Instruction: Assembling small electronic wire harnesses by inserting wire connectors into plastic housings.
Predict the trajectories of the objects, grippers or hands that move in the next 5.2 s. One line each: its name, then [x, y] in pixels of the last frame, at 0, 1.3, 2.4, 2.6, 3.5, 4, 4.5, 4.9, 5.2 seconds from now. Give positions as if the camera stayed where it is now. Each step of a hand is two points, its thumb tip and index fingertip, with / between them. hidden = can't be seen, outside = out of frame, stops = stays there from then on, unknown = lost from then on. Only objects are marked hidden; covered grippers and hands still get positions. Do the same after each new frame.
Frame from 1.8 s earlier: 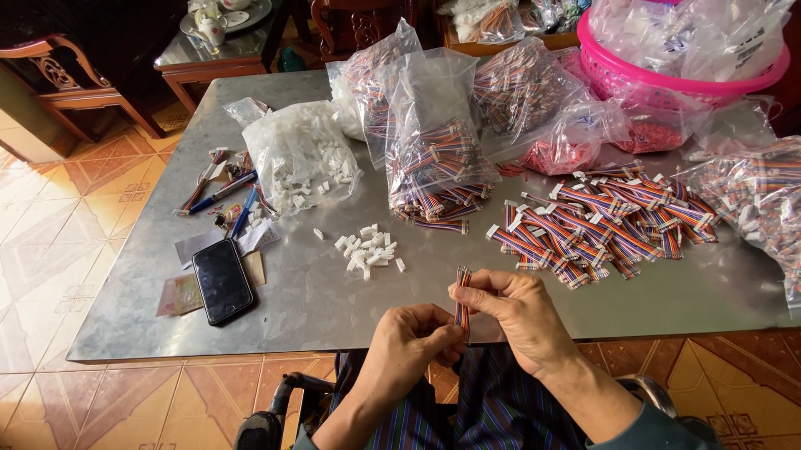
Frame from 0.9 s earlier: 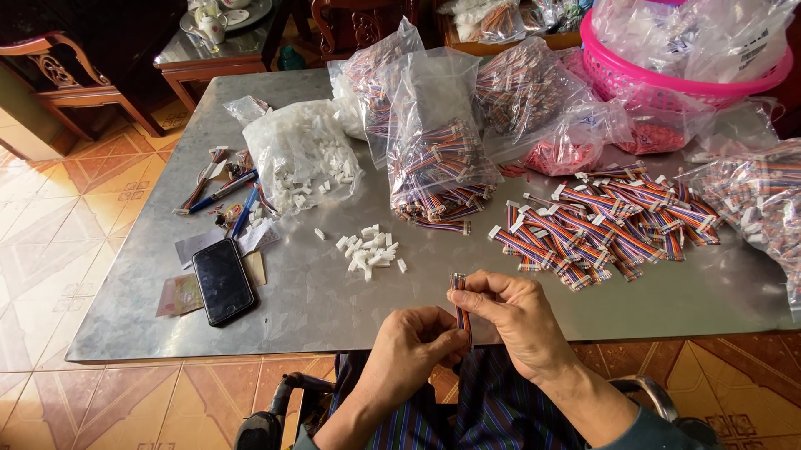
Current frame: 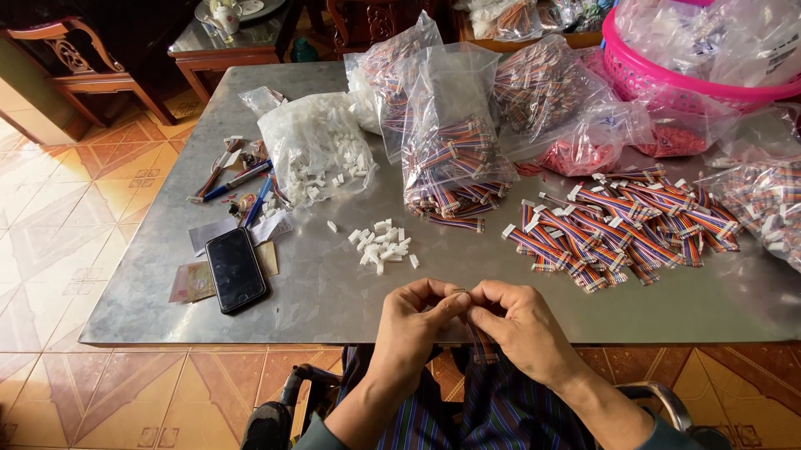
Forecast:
multicolored ribbon cable: [476, 328] [481, 277] [488, 285] [489, 284] [493, 292] [487, 293] stops
small white connector housing: hidden hidden [458, 273] [459, 274] [467, 287] stops
left hand: [468, 297]/[465, 301] [416, 269]/[416, 266] [452, 268]/[459, 263] [454, 270]/[461, 263] [468, 292]/[472, 278] [462, 293]/[469, 279] [457, 292]/[466, 278] stops
right hand: [463, 306]/[463, 323] [476, 277]/[478, 288] [474, 283]/[475, 289] [476, 282]/[476, 289] [482, 293]/[482, 308] [479, 294]/[478, 302] [476, 296]/[478, 307] [474, 295]/[474, 304] [469, 295]/[469, 305]

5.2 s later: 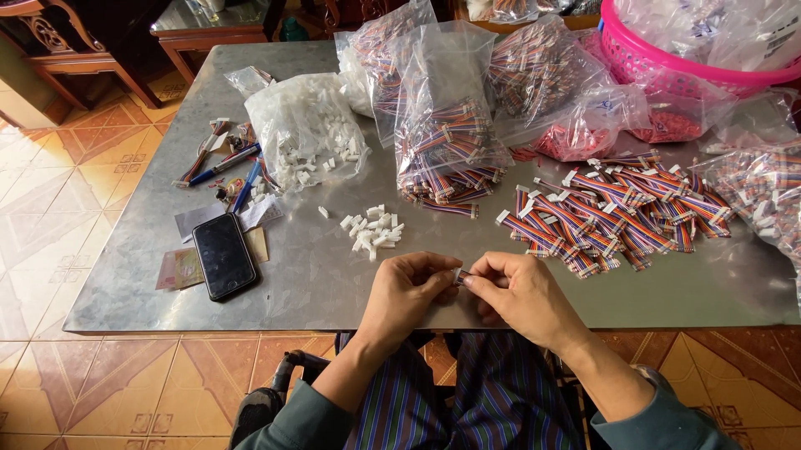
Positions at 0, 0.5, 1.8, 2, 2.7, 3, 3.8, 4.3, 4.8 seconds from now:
multicolored ribbon cable: [478, 279] [481, 279] [478, 278] [507, 244] hidden hidden hidden hidden hidden
multicolored ribbon cable: [451, 209] [451, 209] [451, 209] [451, 209] [440, 237] [454, 242] [467, 265] [480, 291] [479, 316]
small white connector housing: [457, 275] [457, 272] [482, 241] [485, 236] hidden hidden hidden hidden hidden
left hand: [450, 276]/[458, 265] [456, 272]/[459, 260] [455, 262]/[452, 286] [451, 257]/[455, 252] [447, 261]/[442, 261] [456, 271]/[434, 243] [468, 298]/[448, 239] [468, 288]/[466, 264] [465, 280]/[458, 288]
right hand: [464, 282]/[464, 291] [464, 283]/[467, 291] [457, 275]/[452, 287] [492, 247]/[493, 253] [462, 244]/[457, 248] [454, 266]/[458, 269] [454, 274]/[460, 281] [466, 278]/[464, 282] [459, 293]/[468, 311]

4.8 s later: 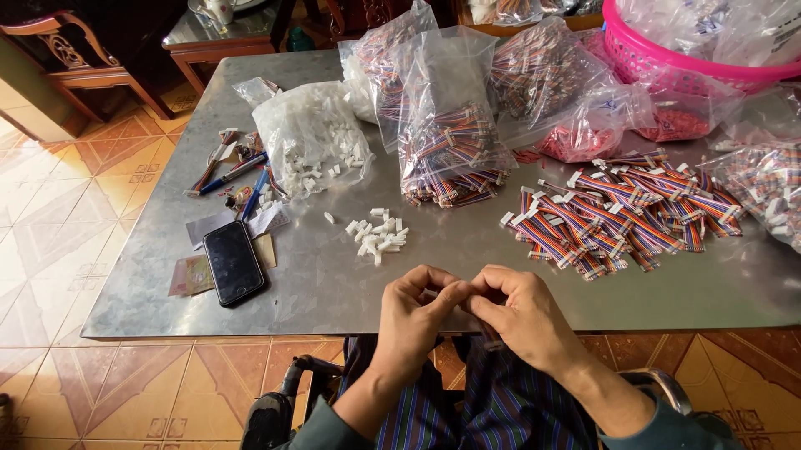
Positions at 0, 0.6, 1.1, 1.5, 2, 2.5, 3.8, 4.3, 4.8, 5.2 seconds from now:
multicolored ribbon cable: [482, 319] [481, 266] [475, 272] [486, 268] [478, 274] [480, 274] stops
small white connector housing: hidden hidden hidden [450, 262] [449, 262] [452, 265] [459, 282] [457, 278] [455, 270] [456, 271]
left hand: [468, 283]/[462, 291] [394, 263]/[366, 263] [426, 278]/[420, 269] [448, 265]/[448, 266] [443, 260]/[455, 251] [447, 263]/[458, 254] [453, 288]/[461, 271] [450, 283]/[457, 266] [447, 265]/[452, 274] [451, 264]/[454, 275]
right hand: [464, 297]/[473, 315] [474, 265]/[474, 279] [460, 273]/[460, 284] [473, 269]/[466, 276] [464, 275]/[460, 281] [468, 273]/[466, 284] [467, 284]/[468, 296] [462, 289]/[467, 299] [459, 280]/[460, 290] [457, 281]/[461, 294]

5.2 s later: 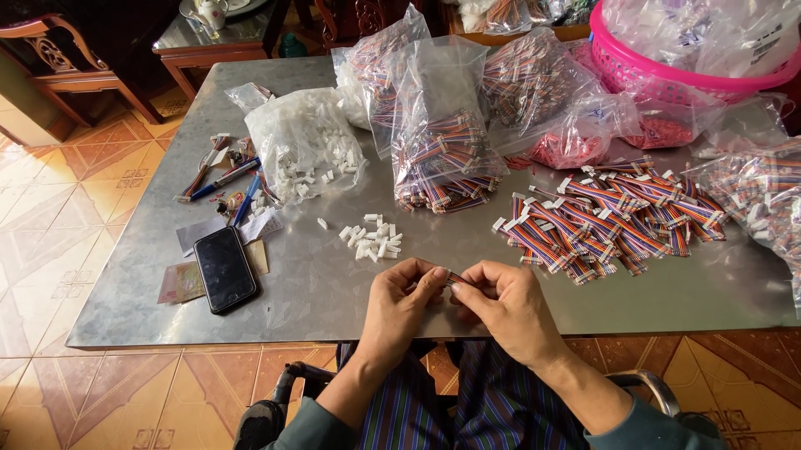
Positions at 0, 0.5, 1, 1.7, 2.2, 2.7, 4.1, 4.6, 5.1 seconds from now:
multicolored ribbon cable: hidden hidden hidden hidden hidden [448, 252] [464, 300] [475, 328] [464, 308]
left hand: [443, 269]/[447, 280] [447, 273]/[449, 290] [448, 272]/[449, 291] [443, 270]/[449, 283] [456, 281]/[454, 264] [436, 268]/[436, 254] [472, 329]/[446, 270] [463, 298]/[460, 297] [450, 284]/[450, 297]
right hand: [450, 286]/[454, 299] [456, 285]/[453, 298] [452, 289]/[453, 298] [446, 288]/[445, 298] [486, 222]/[474, 210] [457, 262]/[456, 248] [458, 300]/[456, 305] [455, 306]/[454, 318] [452, 299]/[445, 307]

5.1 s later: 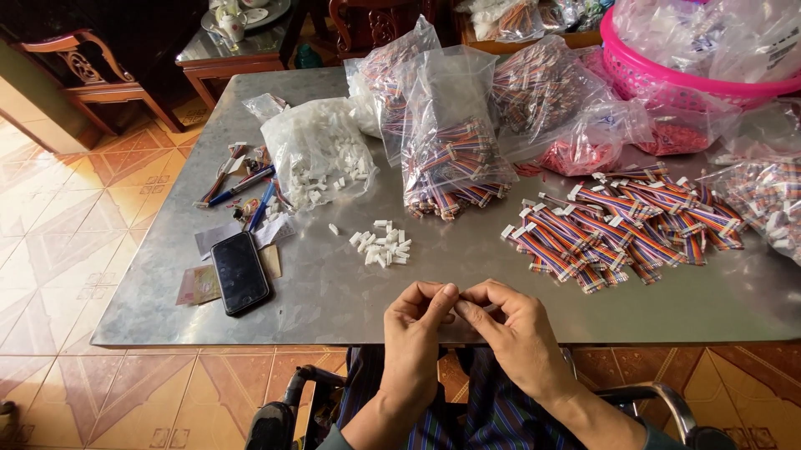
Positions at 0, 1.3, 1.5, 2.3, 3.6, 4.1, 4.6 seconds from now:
multicolored ribbon cable: [469, 312] [486, 286] [485, 288] [487, 292] [487, 295] [486, 299] [482, 293]
small white connector housing: hidden [452, 273] [455, 276] [462, 285] [465, 291] [465, 296] [460, 285]
left hand: [455, 288]/[456, 301] [450, 274]/[454, 268] [451, 275]/[455, 269] [459, 282]/[466, 277] [462, 291]/[466, 285] stops
right hand: [457, 303]/[451, 311] [471, 285]/[471, 294] [470, 287]/[472, 297] [475, 290]/[480, 308] [472, 294]/[472, 309] [471, 301]/[471, 315] [465, 295]/[465, 305]

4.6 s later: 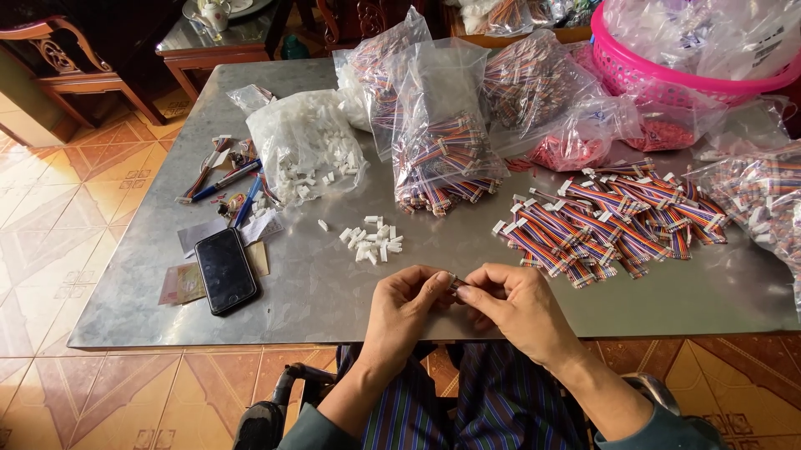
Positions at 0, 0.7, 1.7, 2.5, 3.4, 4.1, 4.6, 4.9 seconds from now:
multicolored ribbon cable: hidden hidden hidden hidden [442, 264] [460, 281] [462, 294] [470, 300]
left hand: [449, 274]/[456, 286] [454, 277]/[457, 294] [446, 271]/[443, 295] [440, 265]/[443, 258] [449, 291]/[453, 300] [465, 311]/[468, 320] [467, 319]/[462, 333] [470, 329]/[473, 343]
right hand: [457, 290]/[457, 301] [464, 286]/[459, 299] [453, 291]/[461, 309] [455, 215]/[455, 210] [534, 229]/[536, 221] [453, 302]/[450, 298] [452, 295]/[448, 297] [460, 292]/[461, 296]

